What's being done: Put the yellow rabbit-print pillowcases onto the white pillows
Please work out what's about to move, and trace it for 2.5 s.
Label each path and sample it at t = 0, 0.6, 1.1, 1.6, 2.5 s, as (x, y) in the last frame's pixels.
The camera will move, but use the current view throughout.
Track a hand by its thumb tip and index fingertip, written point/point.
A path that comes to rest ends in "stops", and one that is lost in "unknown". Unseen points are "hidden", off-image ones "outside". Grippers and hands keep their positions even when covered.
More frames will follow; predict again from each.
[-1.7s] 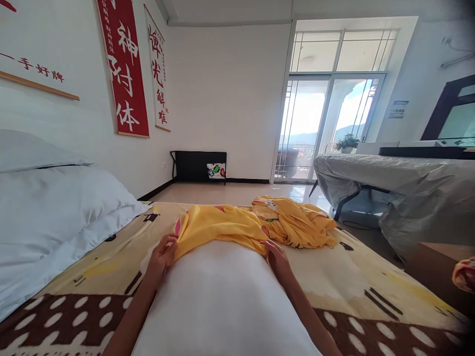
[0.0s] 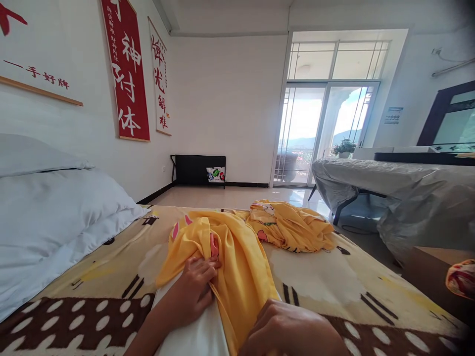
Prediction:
yellow rabbit-print pillowcase: (226, 257) (222, 260) (220, 248) (217, 270) (219, 267)
left hand: (209, 292)/(219, 285) (195, 294)/(201, 291) (152, 289)/(156, 296) (158, 280)/(162, 276) (173, 263)/(167, 275)
right hand: outside (278, 307)/(283, 301) (293, 248)/(303, 251) (258, 255)/(258, 253) (270, 252)/(277, 262)

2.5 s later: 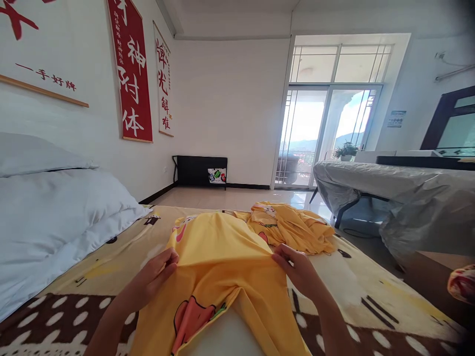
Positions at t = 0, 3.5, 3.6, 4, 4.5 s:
yellow rabbit-print pillowcase: (221, 267) (219, 240) stops
white pillow: (226, 336) (218, 304) (221, 309) stops
left hand: (177, 262)/(170, 274) (176, 261)/(173, 260) (168, 256)/(164, 256) (200, 292)/(204, 265) (190, 278)/(192, 287)
right hand: (271, 253)/(278, 262) (257, 255)/(256, 255) unknown

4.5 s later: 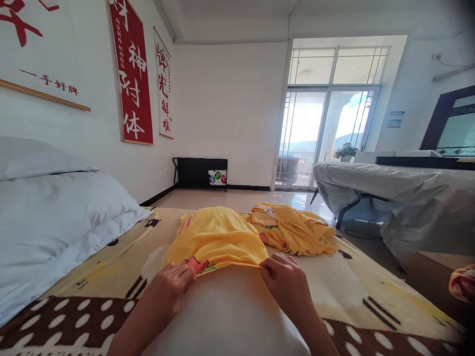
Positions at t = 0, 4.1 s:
yellow rabbit-print pillowcase: (219, 239) (212, 247)
left hand: (191, 279)/(193, 288) (213, 291)/(208, 303)

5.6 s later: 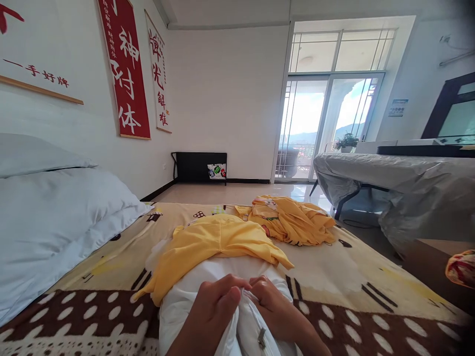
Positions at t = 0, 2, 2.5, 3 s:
white pillow: (226, 295) (221, 319) (218, 346) (215, 344)
left hand: (240, 287)/(249, 295) (227, 265)/(224, 291) (247, 294)/(242, 326) (221, 258)/(220, 277)

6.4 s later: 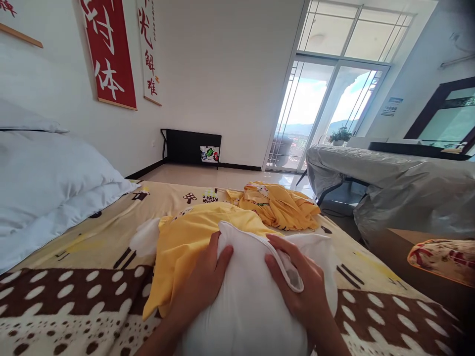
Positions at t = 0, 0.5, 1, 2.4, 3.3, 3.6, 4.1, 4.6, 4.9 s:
yellow rabbit-print pillowcase: (200, 227) (205, 228) (211, 228) (211, 232) (213, 227) (212, 228) (212, 227) (207, 225) (204, 225)
white pillow: (249, 292) (243, 298) (241, 301) stops
left hand: (228, 245)/(224, 234) (214, 244)/(216, 257) (204, 266)/(212, 247) (198, 274)/(204, 278) (209, 250)/(212, 249) (210, 253)/(214, 247) (207, 254)/(211, 253) (204, 245)/(207, 234) (199, 253)/(210, 247)
right hand: (269, 259)/(266, 237) (245, 287)/(233, 260) (244, 296)/(230, 270) (244, 310)/(229, 280) (243, 308)/(229, 278) (243, 310)/(230, 279) (244, 298)/(230, 273) (227, 278)/(214, 263) (237, 261)/(219, 248)

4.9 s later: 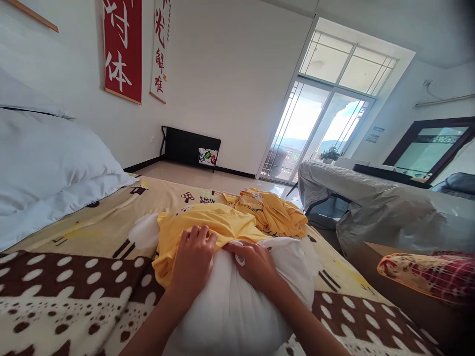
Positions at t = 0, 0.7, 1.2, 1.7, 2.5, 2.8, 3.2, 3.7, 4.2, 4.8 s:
yellow rabbit-print pillowcase: (206, 222) (205, 218) (198, 220) (194, 225) (204, 223) (200, 227) (199, 229) (204, 226) (210, 218) (208, 216)
white pillow: (241, 292) (249, 276) (237, 284) (237, 289) (248, 280) (254, 290) (266, 291) (278, 276) (278, 268) (274, 270)
left hand: (203, 247)/(213, 242) (194, 238)/(199, 228) (204, 237)/(210, 231) (206, 241)/(209, 240) (216, 249)/(217, 253) (222, 257)/(228, 258) (221, 254)/(225, 256) (224, 253)/(227, 251) (206, 243)/(211, 240) (211, 242)/(214, 233)
right hand: (236, 256)/(220, 244) (261, 237)/(249, 225) (249, 250)/(234, 233) (211, 257)/(207, 253) (243, 241)/(241, 242) (251, 247)/(249, 246) (216, 339)/(225, 296) (219, 287)/(230, 255) (240, 268)/(253, 238) (221, 302)/(221, 272)

